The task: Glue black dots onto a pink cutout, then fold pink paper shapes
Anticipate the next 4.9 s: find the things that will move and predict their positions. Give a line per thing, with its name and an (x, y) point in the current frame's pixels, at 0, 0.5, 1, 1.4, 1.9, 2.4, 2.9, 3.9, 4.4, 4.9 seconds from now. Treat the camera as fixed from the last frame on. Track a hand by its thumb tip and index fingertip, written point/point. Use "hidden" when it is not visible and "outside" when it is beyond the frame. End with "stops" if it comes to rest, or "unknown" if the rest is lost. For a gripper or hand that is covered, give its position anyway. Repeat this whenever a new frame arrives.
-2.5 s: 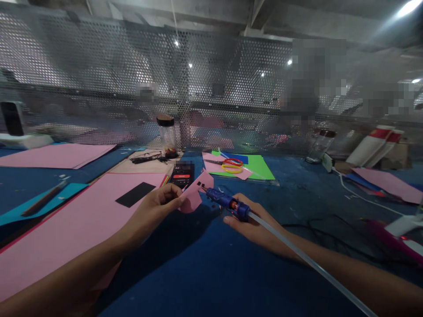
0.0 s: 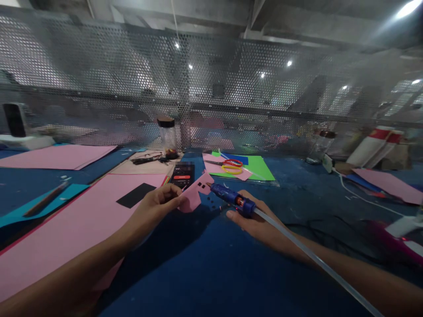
pink paper glasses cutout: (194, 193) (193, 191) (190, 190) (189, 190) (189, 191) (189, 191) (190, 192) (190, 191) (188, 192) (187, 188)
blue hot glue gun: (233, 198) (242, 185) (240, 187) (238, 187) (238, 188) (239, 188) (238, 189) (236, 202) (237, 205) (241, 207)
left hand: (189, 196)/(184, 201) (185, 193)/(181, 197) (182, 191)/(180, 195) (180, 189)/(178, 194) (181, 190)/(178, 195) (181, 191)/(178, 195) (182, 191)/(180, 195) (182, 190)/(179, 196) (179, 188)/(175, 195) (177, 186)/(174, 194)
right hand: (230, 214)/(232, 207) (235, 199)/(235, 194) (233, 202)/(234, 198) (232, 201)/(233, 199) (231, 201)/(233, 198) (231, 203)/(233, 199) (230, 203)/(233, 202) (227, 215)/(230, 214) (228, 217)/(230, 214) (230, 219)/(231, 217)

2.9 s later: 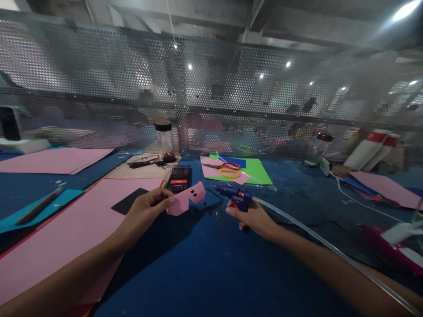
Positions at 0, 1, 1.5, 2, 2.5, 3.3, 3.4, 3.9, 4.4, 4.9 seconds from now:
pink paper glasses cutout: (185, 198) (185, 197) (183, 198) (182, 194) (193, 191) (189, 197) stops
blue hot glue gun: (235, 195) (232, 208) (233, 211) (237, 213) (236, 211) (229, 213) stops
left hand: (177, 197)/(175, 201) (177, 196)/(174, 202) (174, 194)/(171, 201) (172, 192)/(169, 200) (184, 189)/(180, 195) (180, 193)/(177, 200) stops
right hand: (226, 208)/(229, 207) (222, 222)/(225, 221) (223, 223)/(226, 220) (226, 225)/(227, 223) (227, 222)/(230, 221) (224, 220)/(228, 219) (224, 221)/(228, 219) (224, 219)/(231, 218) stops

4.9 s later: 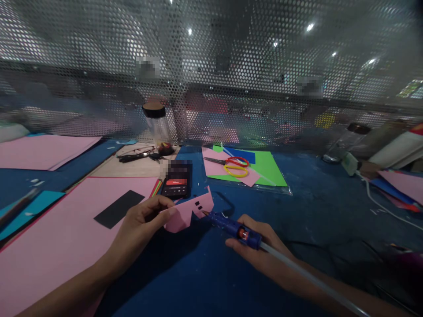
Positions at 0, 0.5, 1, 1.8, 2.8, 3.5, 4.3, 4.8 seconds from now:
pink paper glasses cutout: (189, 211) (189, 211) (189, 211) (189, 210) (189, 211) (189, 212) (188, 209) (180, 200)
blue hot glue gun: (237, 231) (237, 231) (237, 230) (237, 230) (236, 230) (235, 230) (245, 220) (249, 208)
left hand: (177, 207)/(174, 213) (177, 208)/(174, 213) (177, 208)/(173, 214) (177, 207)/(174, 213) (178, 208)/(174, 214) (177, 208)/(175, 214) (176, 206)/(173, 213) (166, 198)/(164, 203)
right hand: (231, 242)/(242, 242) (231, 242)/(243, 242) (231, 242)/(244, 242) (231, 242)/(244, 242) (231, 243)/(245, 242) (231, 243)/(244, 243) (231, 238)/(238, 235) (237, 227)/(238, 220)

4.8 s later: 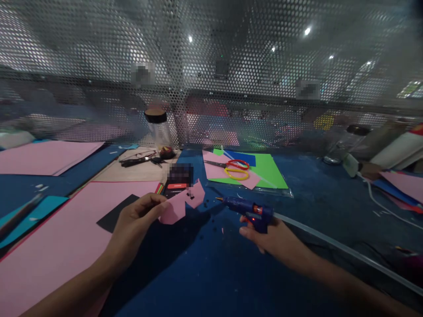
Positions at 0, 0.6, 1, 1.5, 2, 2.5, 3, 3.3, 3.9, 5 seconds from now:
pink paper glasses cutout: (182, 203) (167, 201) (170, 202) (171, 204) (171, 204) (172, 204) (175, 206) (179, 209) (185, 217) (184, 217)
blue hot glue gun: (250, 211) (243, 221) (246, 225) (243, 225) (243, 227) (244, 225) (245, 227) (248, 225) (246, 226) (241, 231)
small black paper dot: hidden hidden (213, 221) (213, 221) (214, 221) (215, 219) (209, 216) (206, 213) (201, 215) (201, 214)
left hand: (168, 202)/(166, 207) (155, 203)/(152, 208) (157, 204)/(153, 210) (159, 205)/(155, 207) (158, 205)/(157, 209) (158, 207)/(156, 209) (161, 208)/(160, 212) (168, 208)/(164, 214) (172, 214)/(169, 224) (172, 213)/(168, 224)
right hand: (239, 230)/(240, 223) (241, 236)/(243, 234) (247, 239)/(247, 237) (245, 239)/(243, 225) (245, 240)/(244, 236) (245, 238)/(244, 233) (244, 239)/(243, 234) (242, 238)/(241, 224) (235, 243)/(237, 226) (238, 242)/(240, 242)

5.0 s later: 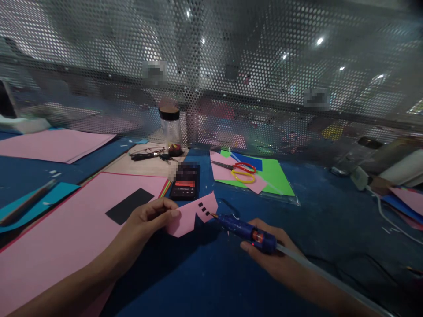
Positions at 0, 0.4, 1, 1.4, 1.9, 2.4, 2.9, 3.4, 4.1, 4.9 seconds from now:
pink paper glasses cutout: (192, 214) (192, 214) (192, 214) (192, 215) (199, 224) (216, 245) (223, 238) (221, 235) (228, 233) (234, 230)
blue hot glue gun: (249, 233) (249, 234) (250, 233) (249, 236) (263, 214) (259, 215) (262, 210) (265, 208) (273, 198) (278, 194)
small black paper dot: (208, 213) (207, 214) (207, 214) (207, 215) (213, 226) (230, 250) (238, 242) (236, 239) (243, 236) (250, 233)
left hand: (182, 209)/(177, 220) (181, 210)/(176, 219) (181, 209)/(176, 219) (181, 211)/(177, 219) (187, 219)/(182, 226) (204, 237)/(201, 242) (211, 231)/(209, 238) (210, 230)/(207, 237) (205, 224)/(202, 233) (211, 233)/(211, 232)
right hand: (245, 244)/(247, 245) (245, 247)/(247, 246) (244, 246)/(246, 245) (244, 247)/(245, 246) (248, 228)/(246, 223) (246, 234)/(242, 228) (247, 226)/(245, 221) (249, 224)/(248, 221) (254, 216)/(254, 212) (260, 213)/(259, 207)

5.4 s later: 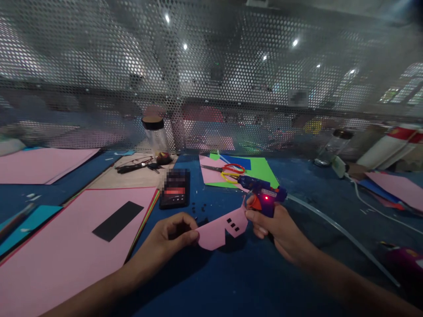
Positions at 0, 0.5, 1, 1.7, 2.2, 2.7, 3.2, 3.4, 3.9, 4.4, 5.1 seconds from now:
pink paper glasses cutout: (222, 229) (211, 222) stops
blue hot glue gun: (262, 191) (255, 223) (243, 238) (242, 242) stops
small black paper dot: (237, 229) (231, 223) (226, 218) (227, 220) stops
left hand: (200, 231)/(195, 236) (195, 221)/(190, 230) (192, 222)/(188, 228) (192, 224)/(189, 230) stops
right hand: (246, 209)/(246, 206) (241, 238)/(243, 231) (236, 255)/(244, 252) (234, 257)/(245, 254) (233, 257)/(241, 252) (233, 258)/(237, 251) (233, 257)/(238, 250) (233, 258)/(239, 251) (232, 257)/(241, 251) (233, 258)/(242, 251) (235, 256)/(245, 251)

